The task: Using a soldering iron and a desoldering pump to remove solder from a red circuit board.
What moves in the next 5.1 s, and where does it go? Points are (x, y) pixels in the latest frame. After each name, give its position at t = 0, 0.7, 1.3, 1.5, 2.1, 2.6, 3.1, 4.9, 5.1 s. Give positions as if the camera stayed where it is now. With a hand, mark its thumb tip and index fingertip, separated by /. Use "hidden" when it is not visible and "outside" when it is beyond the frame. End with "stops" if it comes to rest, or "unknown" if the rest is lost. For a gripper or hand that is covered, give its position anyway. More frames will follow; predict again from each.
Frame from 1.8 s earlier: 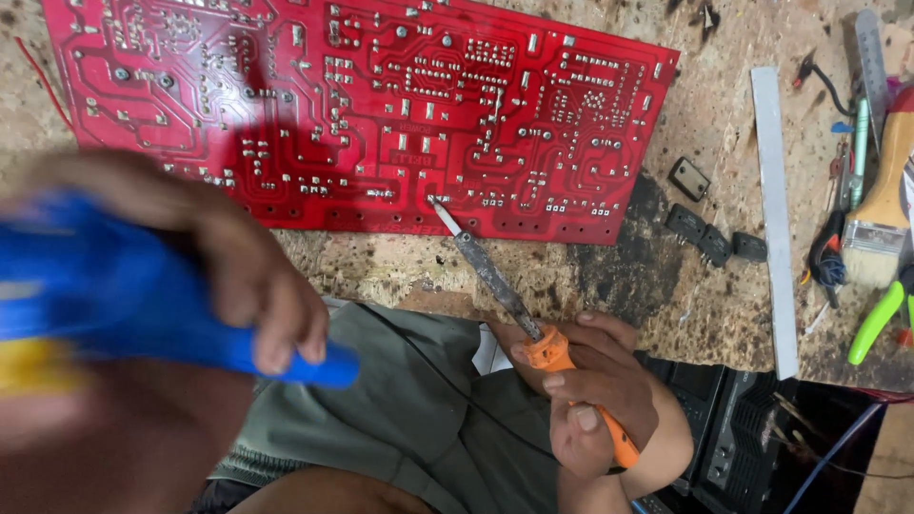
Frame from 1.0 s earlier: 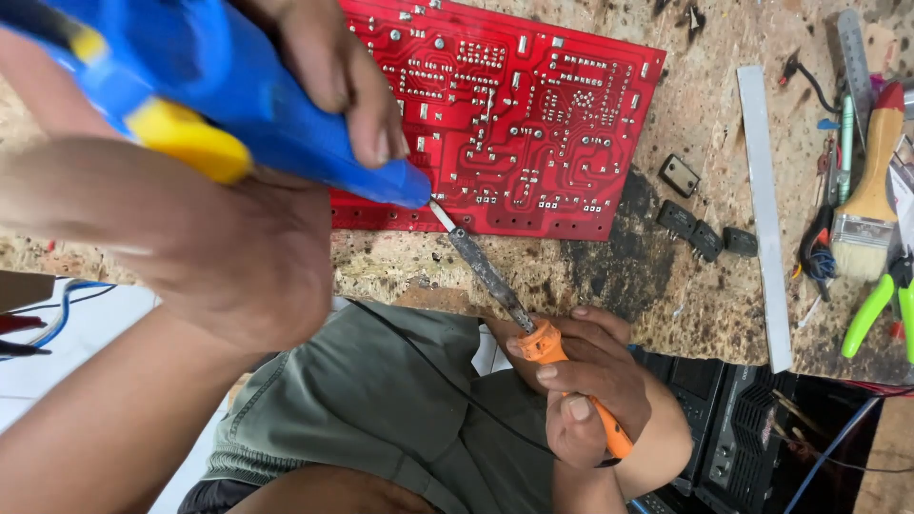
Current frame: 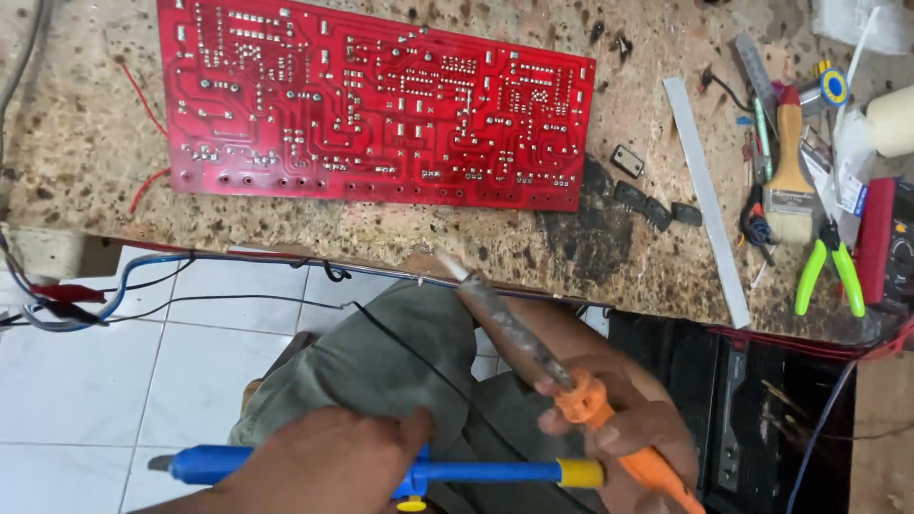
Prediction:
orange-handled soldering iron: (574, 390) (613, 316) (526, 283) (525, 283) (519, 280) (520, 282) (521, 282) (551, 336) (558, 280)
blue and yellow desoldering pump: (393, 470) (419, 396) (324, 222) (324, 223) (323, 222) (241, 195) (303, 51) (413, 425) (413, 389)
left hand: (385, 499)/(403, 452) (444, 420)/(451, 378) (370, 220)/(360, 175) (370, 219)/(361, 174) (372, 217)/(363, 174) (330, 182)/(321, 163) (249, 35)/(330, 51) (476, 400)/(456, 414) (441, 418)/(452, 371)
right hand: (672, 493)/(593, 431) (650, 391)/(628, 346) (560, 320)/(534, 315) (562, 320)/(534, 313) (552, 316)/(526, 313) (551, 319)/(524, 315) (551, 319)/(524, 320) (562, 376)/(521, 322) (599, 339)/(572, 312)

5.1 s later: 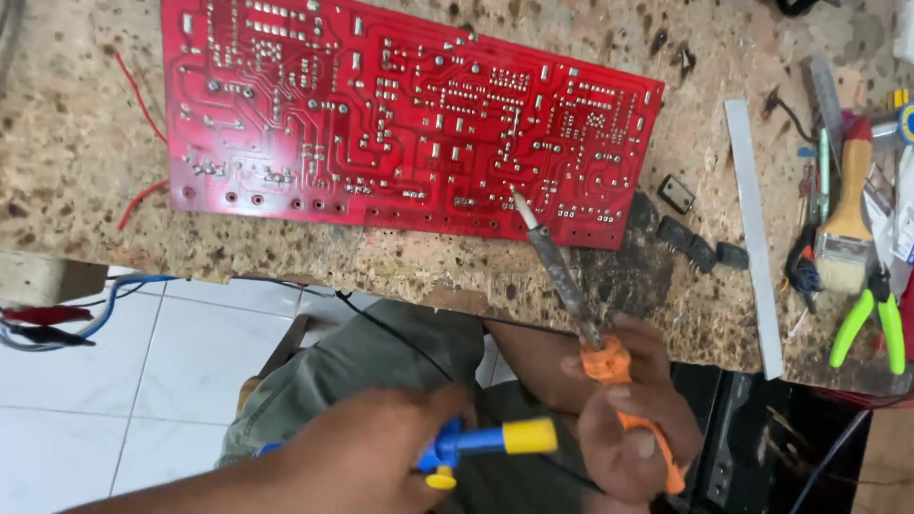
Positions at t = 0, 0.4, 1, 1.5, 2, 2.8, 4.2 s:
orange-handled soldering iron: (600, 350) (568, 337) (563, 338) (563, 332) (567, 335) (641, 360) (561, 339)
blue and yellow desoldering pump: (426, 448) (351, 297) (350, 292) (257, 72) (355, 67) (118, 408) (377, 474)
left hand: (455, 486)/(469, 429) (395, 297)/(398, 204) (396, 287)/(392, 222) (211, 52)/(333, 87) (295, 115)/(284, 87) (198, 488)/(208, 314) (442, 503)/(448, 499)
right hand: (644, 429)/(613, 391) (613, 389)/(576, 364) (603, 390)/(569, 371) (605, 383)/(567, 367) (609, 389)/(570, 370) (693, 422)/(662, 395) (341, 286)/(339, 272)

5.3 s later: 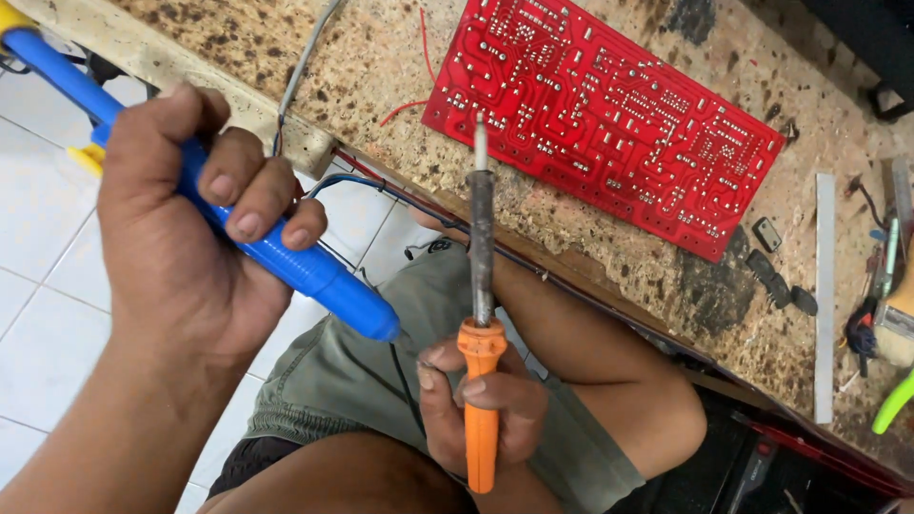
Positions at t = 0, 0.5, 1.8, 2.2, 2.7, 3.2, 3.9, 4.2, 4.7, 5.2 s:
orange-handled soldering iron: (483, 328) (604, 329) (632, 292) (631, 290) (629, 286) (633, 289) (636, 295) (739, 310) (666, 371) (679, 310)
blue and yellow desoldering pump: (193, 174) (255, 170) (491, 215) (492, 215) (408, 122) (659, 20) (695, 17) (490, 186) (459, 439) (488, 386)
left hand: (196, 94)/(213, 124) (327, 167)/(320, 129) (524, 226)/(528, 182) (524, 225)/(530, 181) (510, 188)/(503, 155) outside/(651, 37) (738, 19)/(704, 57) (560, 300)/(521, 278) (476, 445)/(481, 422) (502, 408)/(532, 363)
right hand: (434, 380)/(472, 389) (599, 398)/(623, 358) (654, 333)/(647, 312) (651, 333)/(646, 308) (644, 331)/(643, 309) (647, 334)/(646, 312) (653, 339)/(650, 315) (751, 368)/(756, 338) (700, 464)/(674, 419) (708, 385)/(679, 340)

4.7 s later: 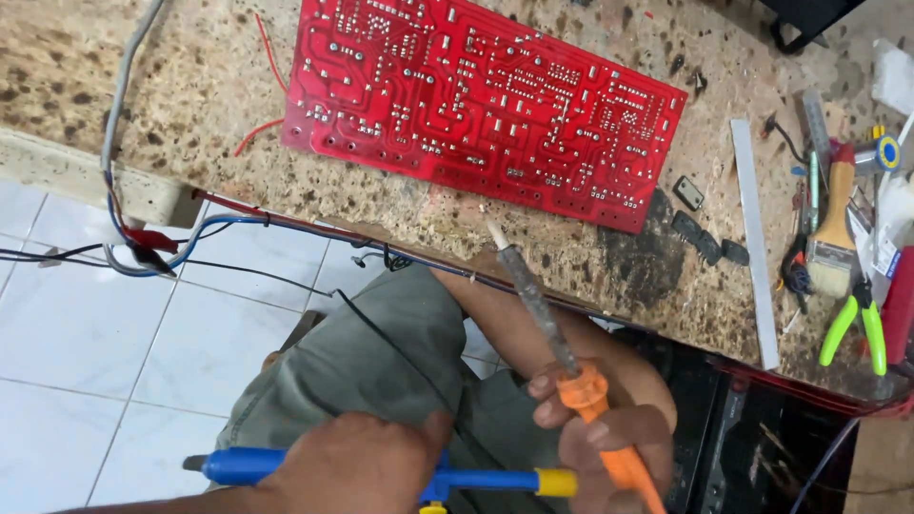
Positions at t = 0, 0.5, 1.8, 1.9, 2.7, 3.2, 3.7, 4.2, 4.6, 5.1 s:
orange-handled soldering iron: (577, 380) (588, 307) (551, 286) (551, 290) (556, 284) (554, 284) (555, 286) (554, 290) (703, 302) (542, 399)
blue and yellow desoldering pump: (400, 474) (421, 413) (315, 200) (216, 140) (357, 20) (357, 21) (436, 21) (493, 47) (368, 328) (387, 472)
left hand: (417, 478)/(424, 448) (437, 434)/(465, 378) (435, 205)/(428, 168) (435, 174)/(427, 144) outside/(375, 24) outside/(375, 29) outside/(444, 5) (521, 68)/(514, 10) (428, 371)/(401, 326) (422, 484)/(434, 442)
right hand: (615, 481)/(590, 431) (623, 385)/(592, 339) (579, 340)/(547, 319) (577, 339)/(544, 323) (585, 338)/(552, 316) (585, 337)/(551, 319) (584, 337)/(550, 318) (585, 342)/(550, 321) (718, 390)/(707, 341) (584, 497)/(559, 458)

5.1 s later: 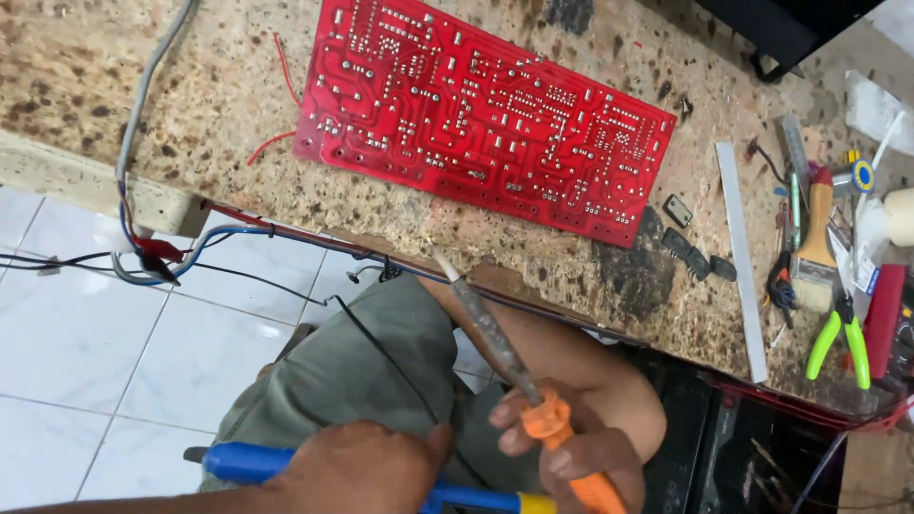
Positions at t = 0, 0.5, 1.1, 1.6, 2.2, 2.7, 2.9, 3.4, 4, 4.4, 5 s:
orange-handled soldering iron: (540, 407) (570, 310) (546, 287) (545, 289) (545, 288) (547, 288) (547, 287) (545, 288) (622, 336) (522, 431) (579, 302)
blue and yellow desoldering pump: (386, 483) (403, 412) (390, 242) (389, 241) (390, 242) (381, 24) (441, 26) (437, 32) (364, 448) (364, 500) (383, 352)
left hand: (420, 495)/(432, 452) (423, 435)/(449, 396) (426, 248)/(428, 172) (425, 246)/(429, 175) (426, 245)/(429, 182) (328, 14)/(406, 39) (404, 22)/(441, 21) (454, 60)/(462, 6) (397, 488)/(414, 405) (404, 502)/(419, 462) (405, 377)/(419, 336)
right hand: (581, 501)/(556, 464) (603, 381)/(571, 346) (579, 335)/(545, 316) (576, 337)/(545, 322) (576, 338)/(543, 317) (579, 336)/(544, 321) (582, 336)/(545, 319) (579, 339)/(542, 322) (663, 433)/(636, 388) (588, 511)/(549, 458) (616, 379)/(587, 338)

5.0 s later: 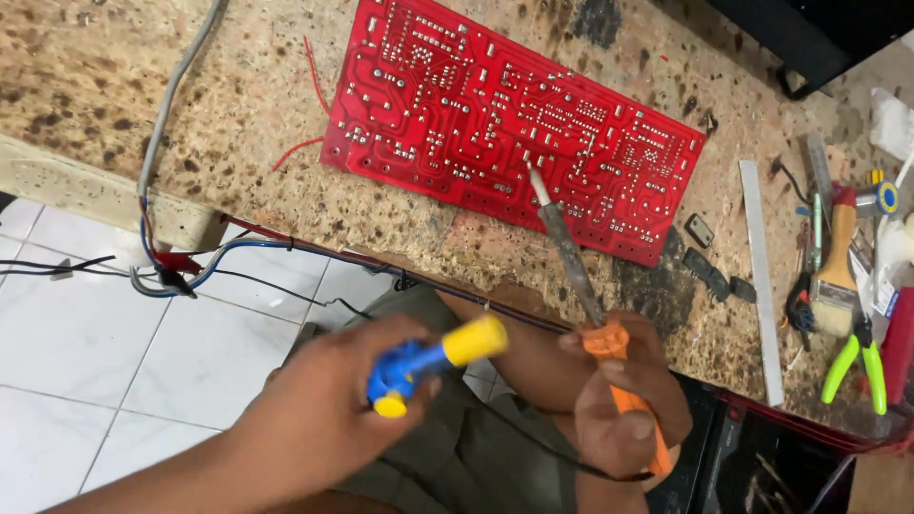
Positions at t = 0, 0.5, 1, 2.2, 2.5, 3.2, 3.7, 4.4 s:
orange-handled soldering iron: (601, 330) (551, 296) (549, 297) (556, 292) (556, 293) (655, 310) (564, 413) (628, 347)
blue and yellow desoldering pump: (400, 374) (371, 248) (373, 246) (427, 37) (447, 44) (369, 400) (409, 489) (394, 323)
left hand: (422, 400)/(436, 359) (408, 248)/(409, 181) (406, 248)/(411, 179) (374, 33)/(451, 54) (411, 7)/(462, 61) (403, 431)/(379, 394) (458, 491)/(473, 453) (446, 367)/(440, 308)
right hand: (639, 413)/(609, 366) (585, 350)/(554, 324) (584, 348)/(550, 328) (595, 341)/(556, 324) (593, 344)/(556, 324) (686, 388)/(664, 350) (587, 448)/(533, 406) (650, 400)/(639, 364)

